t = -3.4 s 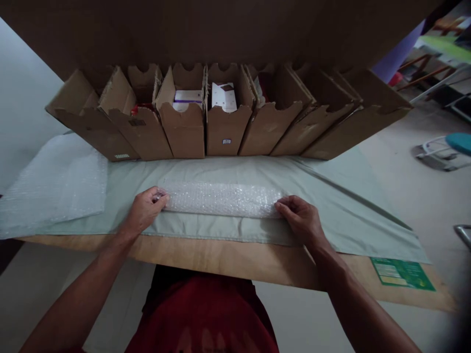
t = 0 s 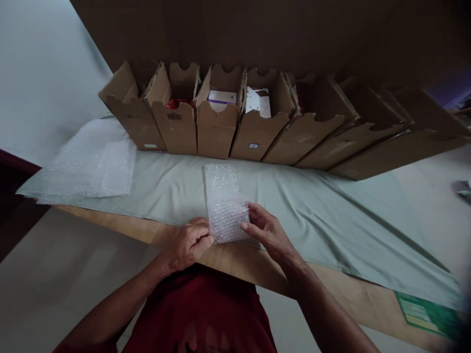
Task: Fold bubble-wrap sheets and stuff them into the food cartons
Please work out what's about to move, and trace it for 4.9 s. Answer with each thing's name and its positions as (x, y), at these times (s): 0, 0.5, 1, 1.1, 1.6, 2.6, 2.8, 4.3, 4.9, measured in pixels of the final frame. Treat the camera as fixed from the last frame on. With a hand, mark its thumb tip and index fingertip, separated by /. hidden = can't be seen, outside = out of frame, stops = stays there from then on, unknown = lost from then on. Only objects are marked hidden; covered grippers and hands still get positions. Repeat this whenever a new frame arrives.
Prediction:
bubble-wrap sheet: (226, 208) (224, 206) (223, 205) (223, 205) (223, 205) (225, 205) (226, 204) (224, 199) (224, 199)
left hand: (213, 235)/(204, 247) (211, 227)/(211, 209) (216, 239)/(219, 221) (220, 252)/(225, 235) (219, 255)/(226, 241) (214, 238)/(222, 237) (212, 233)/(218, 232) (212, 225)/(218, 216) (213, 221)/(217, 214)
right hand: (241, 221)/(241, 206) (237, 223)/(240, 228) (235, 224)/(232, 207) (235, 224)/(233, 206) (236, 223)/(233, 206) (235, 236)/(228, 236) (235, 234)/(230, 232) (237, 221)/(229, 218) (236, 217)/(231, 212)

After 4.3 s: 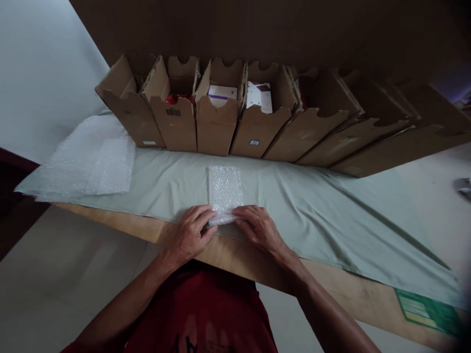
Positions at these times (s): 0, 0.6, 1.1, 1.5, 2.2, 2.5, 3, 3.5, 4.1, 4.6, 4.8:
bubble-wrap sheet: (224, 196) (224, 196) (224, 196) (224, 195) (225, 197) (226, 201) (227, 204) (232, 208) (231, 210) (233, 204) (235, 208)
left hand: (212, 222)/(218, 214) (214, 219)/(217, 211) (213, 217)/(216, 211) (212, 217)/(216, 211) (212, 215)/(215, 211) (210, 213)/(214, 209) (211, 210)/(209, 213) (218, 206)/(214, 212) (217, 206)/(208, 215) (213, 202)/(208, 212) (212, 211)/(210, 207)
right hand: (237, 218)/(230, 215) (237, 214)/(231, 209) (237, 214)/(231, 210) (236, 215)/(231, 210) (236, 215)/(232, 212) (236, 215)/(232, 213) (238, 221)/(236, 207) (243, 220)/(241, 206) (248, 226)/(247, 214) (245, 217)/(237, 210) (248, 213)/(242, 210)

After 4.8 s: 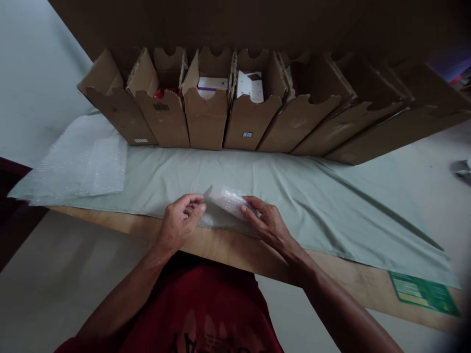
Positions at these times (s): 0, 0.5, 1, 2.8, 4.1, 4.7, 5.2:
bubble-wrap sheet: (230, 202) (229, 223) (292, 214) (384, 158) (254, 178) (269, 163) (269, 163)
cardboard carton with orange snack packet: (350, 111) (350, 111) (350, 111) (296, 175) (298, 169) (301, 171) (323, 170)
left hand: (205, 206)/(205, 202) (231, 218)/(228, 207) (278, 185)/(287, 174) (227, 172)/(246, 180) (224, 171)/(242, 173) (259, 219)/(234, 172) (266, 208)/(261, 188)
right hand: (242, 206)/(236, 204) (245, 223)/(242, 202) (298, 209)/(297, 213) (383, 160)/(379, 146) (264, 177)/(261, 176) (350, 195)/(364, 165) (352, 196)/(352, 176)

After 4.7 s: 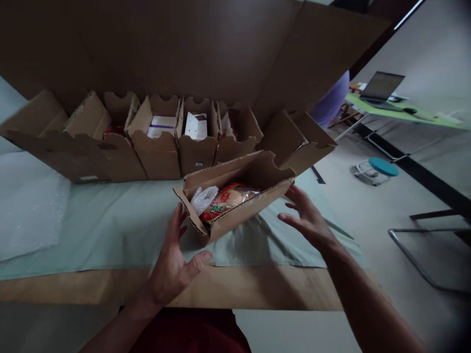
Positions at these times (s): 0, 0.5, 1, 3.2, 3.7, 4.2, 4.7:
cardboard carton with orange snack packet: (235, 197) (247, 196) (228, 194) (273, 171) (273, 168) (272, 148) (277, 137)
left hand: (206, 248)/(182, 204) (209, 237)/(205, 217) (196, 232)/(190, 208) (255, 208)/(250, 181) (230, 222)/(235, 208) (230, 225)/(237, 217) (230, 225)/(238, 217)
right hand: (276, 211)/(283, 184) (271, 214)/(272, 196) (260, 209)/(263, 190) (322, 180)/(295, 162) (266, 209)/(266, 195) (253, 188)/(255, 176) (245, 158)/(247, 136)

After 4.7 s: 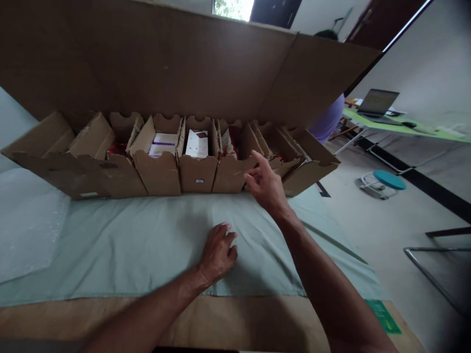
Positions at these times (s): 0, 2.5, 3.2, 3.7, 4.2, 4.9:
cardboard carton with dark red packet: (237, 157) hidden (276, 197) stops
square bubble-wrap sheet: hidden outside outside (162, 253) (173, 266) (177, 263)
left hand: (232, 246)/(240, 237) (21, 266)/(10, 249) outside (195, 317)/(192, 298) (138, 240)/(143, 239) (145, 252)/(145, 251)

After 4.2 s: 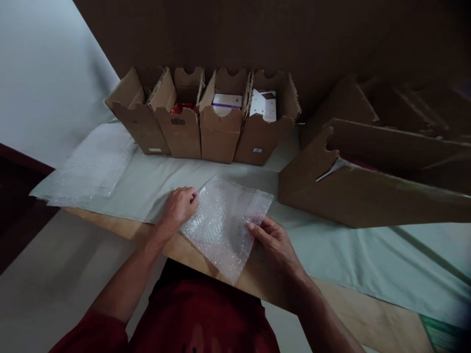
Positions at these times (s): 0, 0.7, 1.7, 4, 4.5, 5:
square bubble-wrap sheet: (225, 226) (232, 224) (163, 189) (155, 187) stops
bubble-wrap sheet: hidden hidden (88, 161) (92, 161) (92, 160) (75, 172)
left hand: (194, 198)/(198, 198) (206, 207)/(203, 207) (134, 180)/(136, 181) (100, 179)/(102, 180) (64, 173)/(69, 176) (96, 171)/(96, 174)
right hand: (247, 223)/(246, 225) (268, 219)/(266, 226) (253, 213)/(252, 213) unknown

